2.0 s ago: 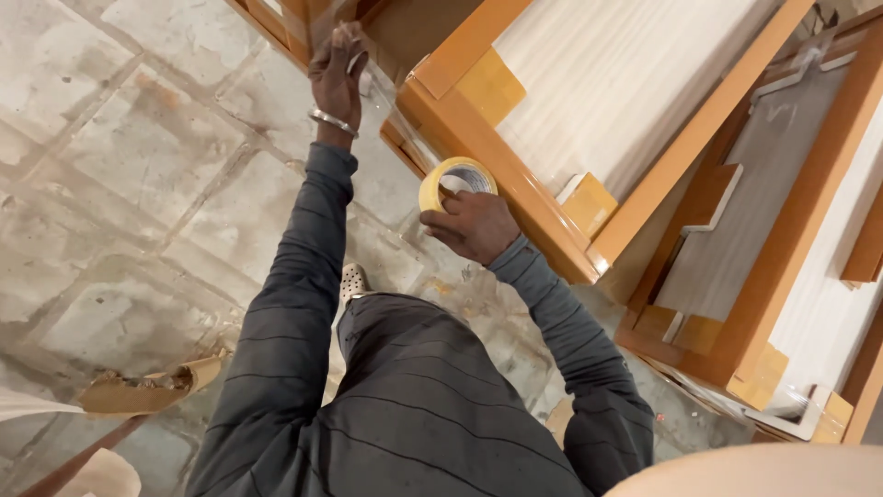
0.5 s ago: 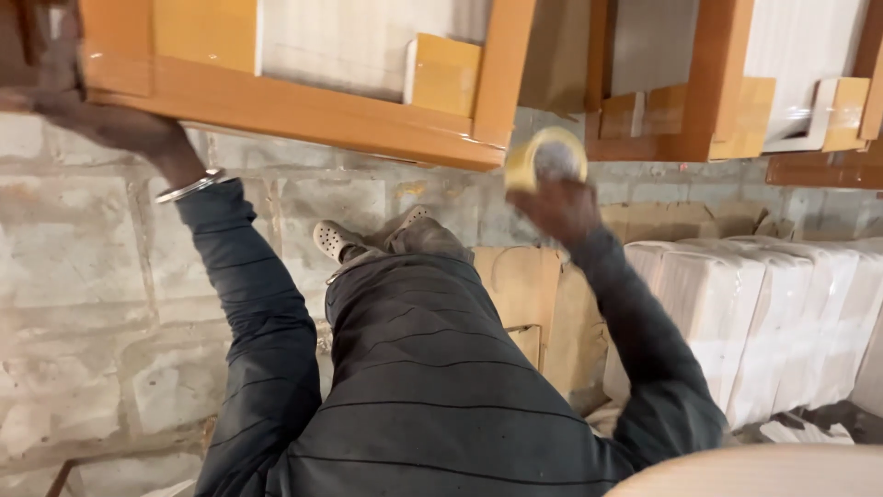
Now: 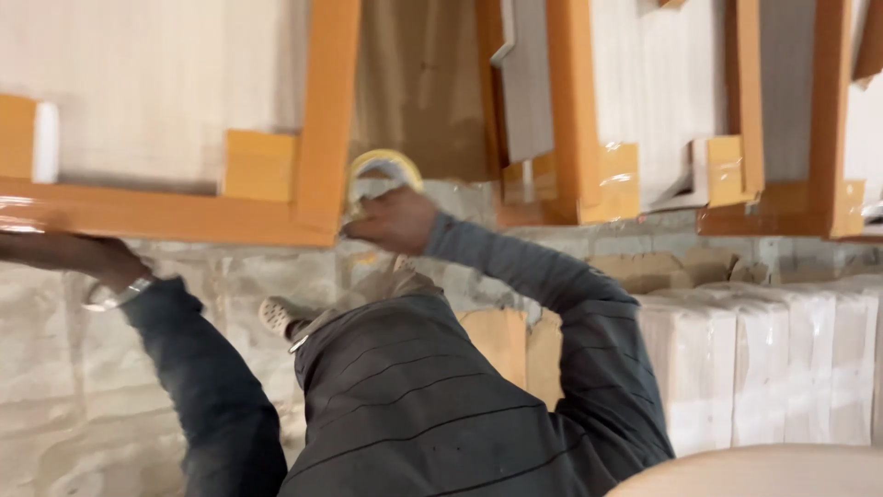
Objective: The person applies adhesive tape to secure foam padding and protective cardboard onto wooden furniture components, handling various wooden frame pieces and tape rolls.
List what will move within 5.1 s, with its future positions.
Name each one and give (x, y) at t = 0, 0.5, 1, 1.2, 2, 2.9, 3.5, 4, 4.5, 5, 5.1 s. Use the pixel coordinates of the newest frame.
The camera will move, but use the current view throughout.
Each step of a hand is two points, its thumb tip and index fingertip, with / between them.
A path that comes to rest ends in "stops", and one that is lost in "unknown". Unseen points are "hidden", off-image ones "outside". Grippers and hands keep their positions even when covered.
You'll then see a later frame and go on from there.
roll of clear yellowish tape: (384, 179) (366, 166) (411, 16) (378, 70) (361, 29) (536, 155) (506, 172) (687, 130) (650, 35) (611, 21) (611, 21)
left hand: outside (278, 169)/(231, 155) (366, 125)/(335, 100) (355, 130)/(311, 70) (311, 32)/(310, 16) (368, 36)/outside (12, 160)/(7, 161) unknown
right hand: (361, 236)/(348, 232) (371, 221)/(348, 211) (372, 82)/(368, 67) (397, 120)/(357, 114) (336, 39)/(339, 33) (540, 140)/(537, 131) (521, 176)/(518, 164) (650, 147)/(677, 119) (596, 31)/outside outside (602, 38)/(592, 3)

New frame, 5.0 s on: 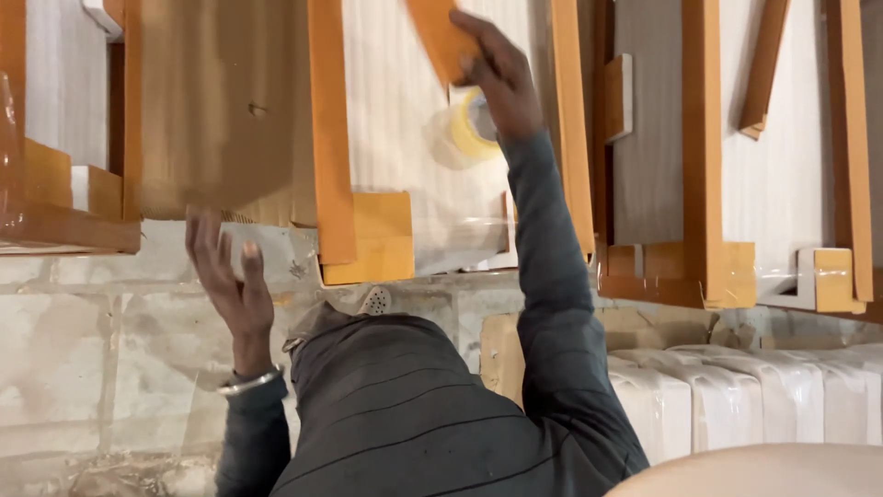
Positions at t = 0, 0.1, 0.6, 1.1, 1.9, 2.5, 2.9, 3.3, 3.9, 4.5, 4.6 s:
short orange cardboard edge protector: (439, 34) (378, 77) (293, 265) (474, 279) (469, 254) (405, 245) (383, 251) (380, 251) (376, 285) (371, 283) (366, 279)
left hand: (249, 244)/(205, 209) (232, 227)/(192, 174) (274, 265)/(316, 242) (306, 181)/(328, 160) (350, 128)/(330, 112) (352, 158)/(321, 113) (519, 190)/(504, 150) (509, 186)/(500, 150) (453, 309)/(474, 214) (454, 292)/(468, 207) (454, 293)/(469, 205)
right hand: (466, 61)/(460, 21) (476, 136)/(465, 105) (399, 336)/(407, 275) (507, 324)/(518, 268) (495, 284)/(486, 221) (460, 256)/(499, 230) (468, 264)/(517, 245) (467, 266)/(507, 246) (463, 284)/(506, 231) (536, 232)/(536, 259) (573, 256)/(567, 282)

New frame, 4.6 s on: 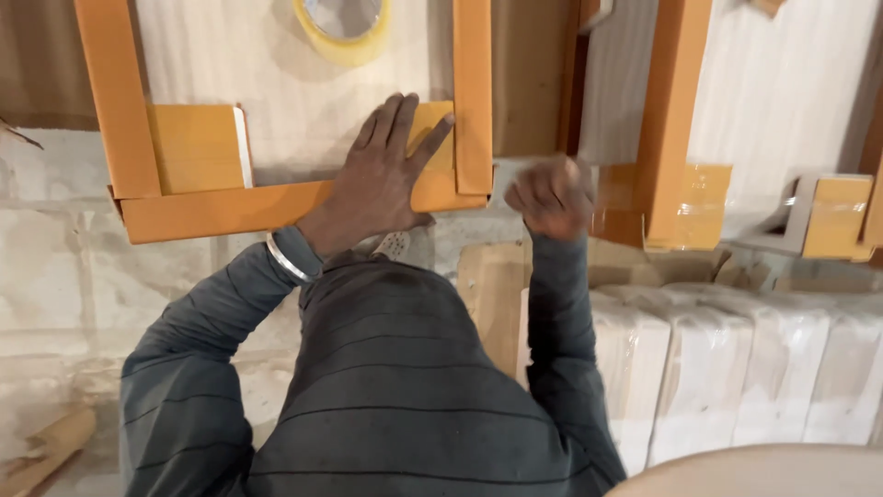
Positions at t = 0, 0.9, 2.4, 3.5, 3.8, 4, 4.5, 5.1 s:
roll of clear yellowish tape: (341, 23) (341, 23) (341, 23) (341, 23) (341, 23) (341, 23) (341, 23) (360, 77)
short orange cardboard edge protector: (304, 206) (169, 252) (159, 276) (216, 248) (126, 297) (192, 263) (185, 266) (25, 370)
left hand: (436, 224)/(445, 114) (220, 210)/(140, 166) (237, 235)/(125, 154) (248, 230)/(199, 197) (233, 251)/(155, 181) (244, 239)/(169, 173) (245, 245)/(160, 175) (196, 297)/(130, 227)
right hand: (573, 173)/(568, 207) (487, 221)/(545, 155) (507, 208)/(572, 150) (541, 204)/(573, 204) (527, 242)/(593, 184) (558, 217)/(621, 166) (540, 228)/(600, 170) (411, 140)/(399, 102)

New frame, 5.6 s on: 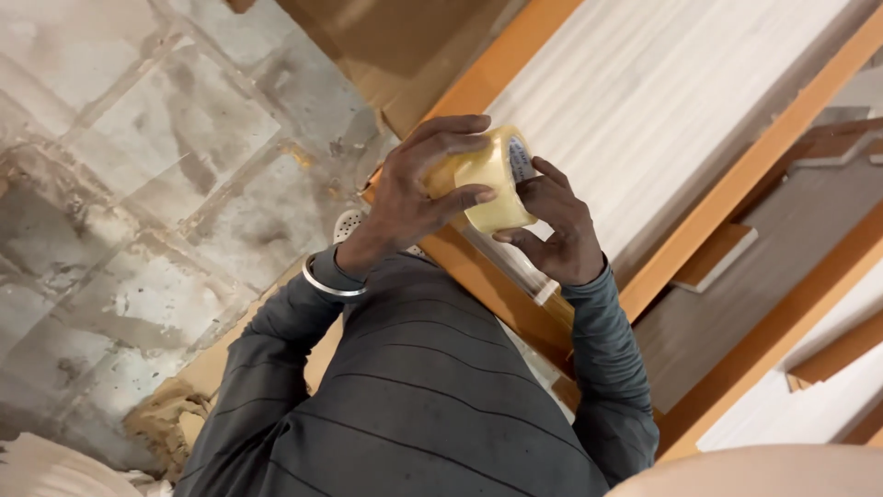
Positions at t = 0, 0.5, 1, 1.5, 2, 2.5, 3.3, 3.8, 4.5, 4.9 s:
roll of clear yellowish tape: (494, 179) (489, 180) (481, 182) (479, 181) (491, 192) (473, 177) (543, 206) (611, 270) (605, 288) (607, 291)
left hand: (492, 198)/(484, 142) (483, 202)/(484, 125) (471, 162)/(472, 146) (455, 132)/(445, 129) (376, 105)/(375, 115) (400, 126)/(401, 105) (408, 178)/(406, 107) (369, 124)/(358, 46) (364, 136)/(354, 64) (353, 121)/(343, 58)
right hand: (493, 241)/(502, 206) (489, 239)/(500, 213) (487, 246)/(499, 217) (487, 235)/(500, 197) (510, 190)/(500, 190) (495, 173)/(492, 177) (521, 204)/(525, 200) (561, 256)/(588, 251) (552, 269)/(572, 260) (554, 267)/(566, 261)

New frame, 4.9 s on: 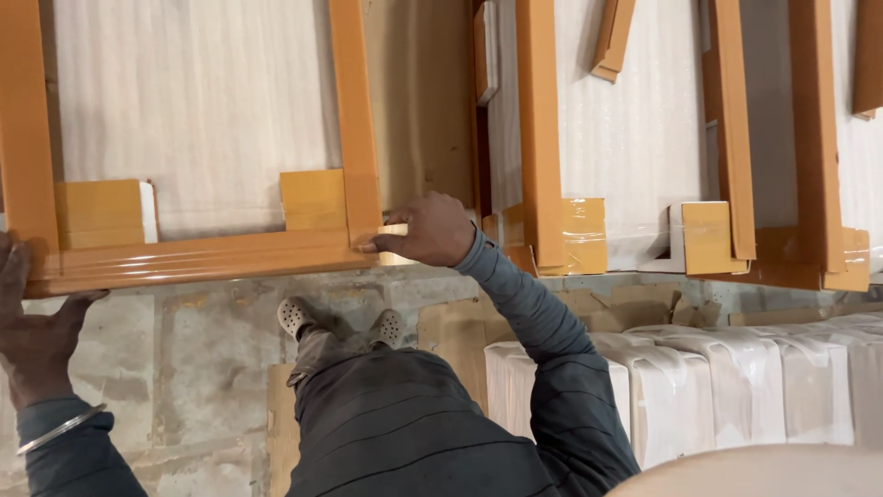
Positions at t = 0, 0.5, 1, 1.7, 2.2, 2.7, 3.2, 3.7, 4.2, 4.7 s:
roll of clear yellowish tape: (396, 244) (420, 226) (412, 205) (372, 244) (383, 240) (385, 221) (386, 231) (389, 238) (391, 243) (416, 245)
left hand: (106, 290)/(31, 258) (103, 260)/(19, 230) (389, 258)/(354, 171) (404, 267)/(391, 198) (397, 260)/(376, 193) (373, 238)/(375, 174) (358, 249)/(372, 209) (393, 227)/(389, 213) (387, 214)/(382, 213) (389, 206)/(384, 204)
right hand: (370, 249)/(392, 225) (419, 214)/(427, 220) (404, 194)/(416, 199) (393, 172)/(370, 172) (414, 190)/(380, 184) (394, 221)/(384, 202) (379, 232)/(375, 210) (369, 217)/(364, 203) (374, 224)/(375, 216) (404, 244)/(403, 239)

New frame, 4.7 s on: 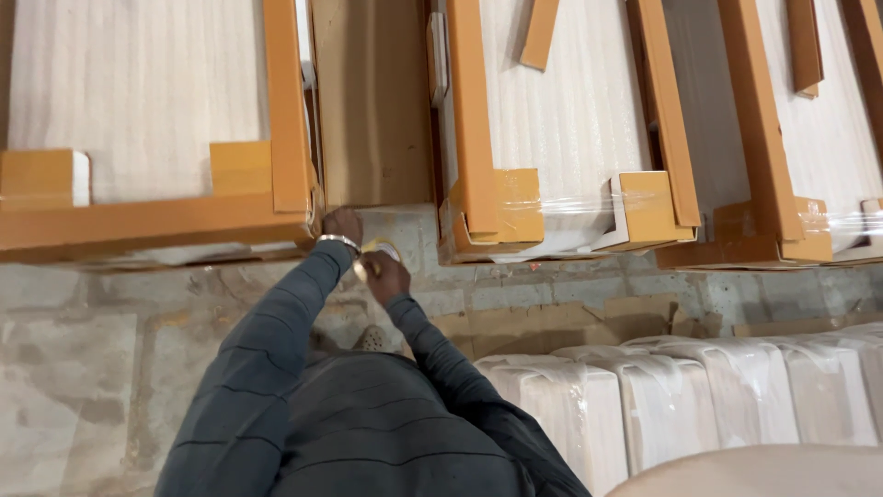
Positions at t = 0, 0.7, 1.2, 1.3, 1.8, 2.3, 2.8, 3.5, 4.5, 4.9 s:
roll of clear yellowish tape: (375, 260) (366, 254) (360, 251) (354, 255) (247, 241) (243, 243) (244, 248) (244, 243) (332, 140) (213, 189)
left hand: (355, 224)/(350, 222) (376, 182)/(346, 131) unknown
right hand: (363, 258)/(362, 253) (383, 202)/(369, 198) (348, 245)/(348, 238) (342, 248)/(343, 239) (258, 264)/(234, 221) (263, 309)/(239, 302) (258, 298)/(246, 290) (259, 297)/(240, 287) (332, 195)/(322, 195) (217, 236)/(204, 235)

